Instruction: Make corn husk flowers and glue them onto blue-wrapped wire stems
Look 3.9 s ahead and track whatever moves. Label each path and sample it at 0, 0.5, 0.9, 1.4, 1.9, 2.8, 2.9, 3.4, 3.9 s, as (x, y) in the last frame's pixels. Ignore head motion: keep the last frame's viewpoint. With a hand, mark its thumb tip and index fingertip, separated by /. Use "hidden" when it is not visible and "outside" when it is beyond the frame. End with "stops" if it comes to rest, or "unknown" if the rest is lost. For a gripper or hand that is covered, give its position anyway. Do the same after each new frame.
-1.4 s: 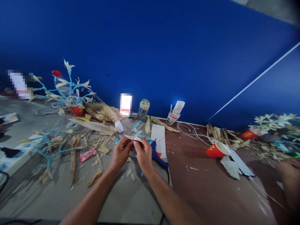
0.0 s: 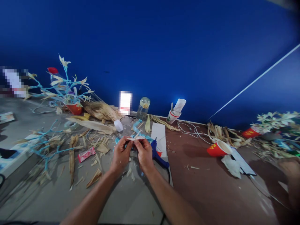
right hand: (135, 140)/(136, 142) (138, 141)/(136, 141) (133, 147)/(130, 140) (133, 150)/(129, 140) (143, 141)/(140, 137) (139, 136)/(139, 140) (139, 136)/(139, 141) (150, 134)/(142, 134) (137, 140)/(137, 142)

